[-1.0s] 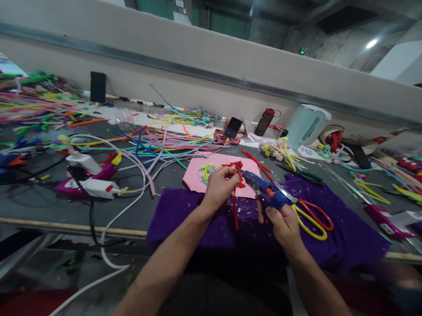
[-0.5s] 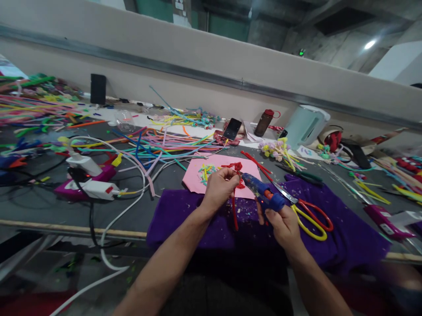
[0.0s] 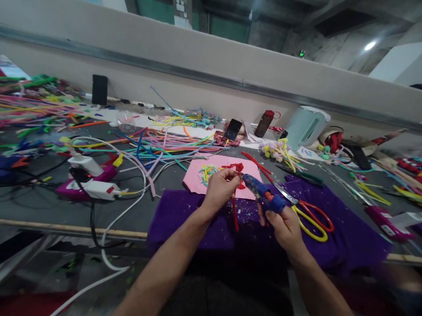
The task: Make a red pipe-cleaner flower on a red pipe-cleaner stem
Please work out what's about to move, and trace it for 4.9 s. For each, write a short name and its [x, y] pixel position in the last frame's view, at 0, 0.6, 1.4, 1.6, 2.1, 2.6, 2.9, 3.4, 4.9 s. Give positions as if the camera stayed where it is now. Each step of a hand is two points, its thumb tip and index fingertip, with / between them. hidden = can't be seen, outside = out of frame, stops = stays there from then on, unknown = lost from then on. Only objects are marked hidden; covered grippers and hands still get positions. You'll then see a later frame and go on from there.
red pipe-cleaner flower with stem: [234, 197] [231, 201] [237, 206] [239, 205] [237, 205] [232, 211] [232, 211] [231, 212] [234, 202]
blue hot glue gun: [268, 195] [267, 198] [268, 206] stops
left hand: [240, 179]/[239, 182] [242, 177]/[239, 185] [251, 189]/[247, 197] [251, 189]/[247, 197] [253, 192]/[248, 201] [255, 202]/[252, 208] [255, 203]/[252, 208] [255, 204]/[252, 209] [252, 190]/[252, 198]
right hand: [266, 211]/[265, 219] [267, 208]/[268, 198] [260, 196]/[258, 198] [260, 195]/[257, 196] [271, 194]/[269, 197] [269, 195]/[267, 198] [267, 197]/[265, 200] [267, 197]/[264, 200] [271, 188]/[263, 175]

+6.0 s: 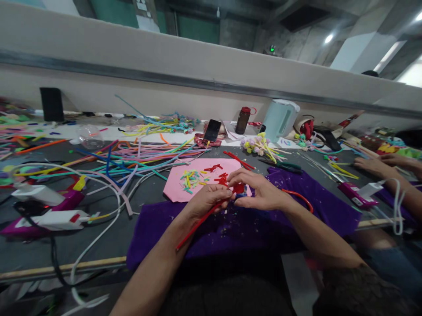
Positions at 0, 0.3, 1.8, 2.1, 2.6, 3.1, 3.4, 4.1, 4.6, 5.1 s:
red pipe-cleaner flower with stem: [215, 207] [217, 195] [221, 200] [221, 201] [221, 195] [218, 198] [220, 198] stops
blue hot glue gun: [249, 201] [249, 201] [249, 201] [249, 201] [249, 201] [249, 201] [246, 201] [255, 194] [249, 195] [247, 194]
left hand: [232, 192]/[233, 199] [223, 180]/[226, 183] [217, 176]/[219, 180] [221, 178]/[220, 183] stops
right hand: [238, 204]/[229, 186] [236, 186]/[233, 184] [216, 192]/[225, 200] [216, 193]/[225, 201] [221, 211]/[229, 217] [252, 199]/[252, 195] [248, 213]/[250, 199] [260, 206]/[247, 204] [258, 207]/[244, 204] [254, 206]/[244, 210]

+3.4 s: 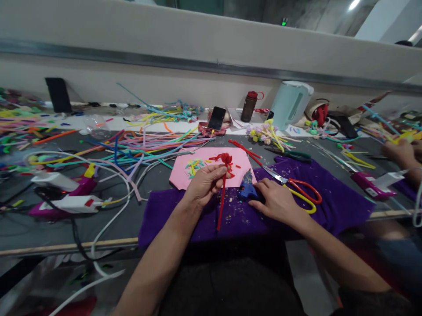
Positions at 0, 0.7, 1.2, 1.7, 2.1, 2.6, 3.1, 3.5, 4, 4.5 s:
blue hot glue gun: [251, 190] [260, 182] [254, 183] stops
right hand: [252, 201]/[255, 188] [265, 195]/[251, 192] [262, 195]/[248, 193] [259, 195]/[248, 198] [258, 195]/[249, 201] [257, 195]/[247, 196] [255, 197]/[252, 209] [256, 197]/[252, 206] stops

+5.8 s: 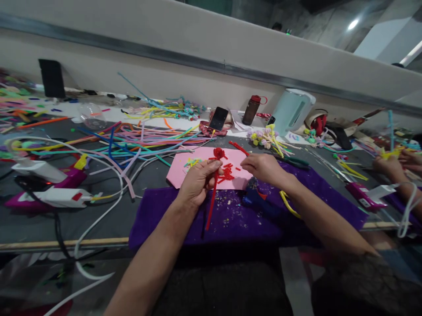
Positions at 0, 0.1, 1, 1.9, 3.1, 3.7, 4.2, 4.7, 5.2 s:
red pipe-cleaner flower with stem: [215, 184] [214, 184] [217, 185] [218, 185] [221, 189] [222, 191] [221, 188] [214, 194] [215, 196]
short red pipe-cleaner piece: [238, 169] [238, 169] [229, 165] [228, 159] [230, 169] [231, 171] [231, 168] [238, 165] [237, 170]
left hand: [221, 164]/[223, 166] [221, 163]/[223, 166] [222, 164]/[223, 168] [223, 163]/[224, 171] [226, 166]/[225, 177] [229, 167]/[226, 178] [225, 165]/[224, 176] [230, 173]/[225, 180] [232, 179]/[229, 184]
right hand: [245, 166]/[241, 168] [239, 162]/[237, 164] [234, 163]/[230, 163] [233, 164]/[225, 158] [233, 169]/[232, 171] [235, 173]/[234, 174] [234, 170]/[232, 166] [245, 165]/[242, 165] [244, 169]/[241, 172]

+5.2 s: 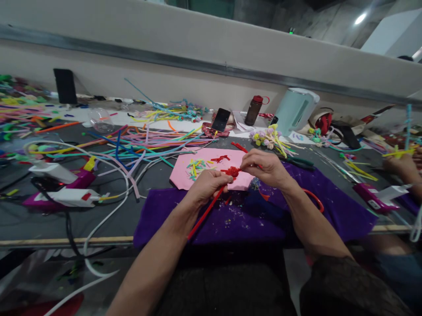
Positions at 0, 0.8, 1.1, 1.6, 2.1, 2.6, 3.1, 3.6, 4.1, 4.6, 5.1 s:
red pipe-cleaner flower with stem: [217, 197] [217, 198] [217, 198] [218, 197] [216, 198] [213, 196] [223, 188] [224, 185] [223, 187] [219, 187] [218, 197]
left hand: [233, 180]/[230, 185] [235, 183]/[231, 190] [235, 183]/[230, 191] [235, 182]/[230, 190] [235, 183]/[229, 189] [235, 182]/[230, 188] [232, 172]/[228, 175] [232, 171]/[228, 175] [234, 173]/[232, 176] [228, 168]/[229, 174] [236, 180]/[236, 186]
right hand: [245, 170]/[242, 172] [242, 175]/[239, 179] [242, 175]/[240, 179] [241, 175]/[239, 178] [240, 174]/[238, 177] [240, 175]/[236, 176] [242, 167]/[240, 167] [237, 170]/[236, 172] [235, 169]/[235, 175] [240, 165]/[237, 167] [238, 174]/[231, 166]

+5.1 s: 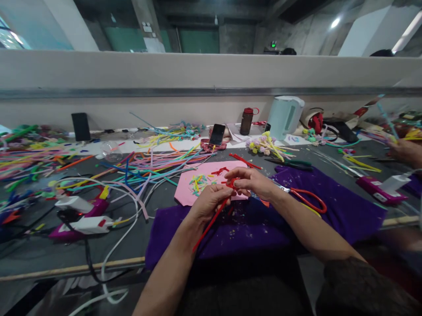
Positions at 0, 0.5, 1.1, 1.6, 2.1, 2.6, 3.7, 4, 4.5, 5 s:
red pipe-cleaner flower with stem: [219, 209] [219, 211] [219, 210] [219, 199] [228, 196] [233, 191] [228, 200] [217, 202] [215, 208] [216, 208]
left hand: [233, 191]/[235, 196] [235, 190]/[233, 198] [234, 191]/[231, 199] [221, 179]/[224, 180] [223, 180]/[228, 178] [220, 177]/[222, 181] [227, 183]/[226, 186] [229, 185]/[229, 192] [232, 189]/[233, 198] [234, 190]/[233, 198]
right hand: [234, 185]/[227, 178] [232, 183]/[229, 181] [232, 185]/[231, 186] [233, 177]/[231, 183] [226, 187]/[230, 194] [232, 181]/[233, 188] [242, 168]/[242, 174] [236, 187]/[229, 165] [239, 194]/[232, 181] [239, 190]/[232, 180]

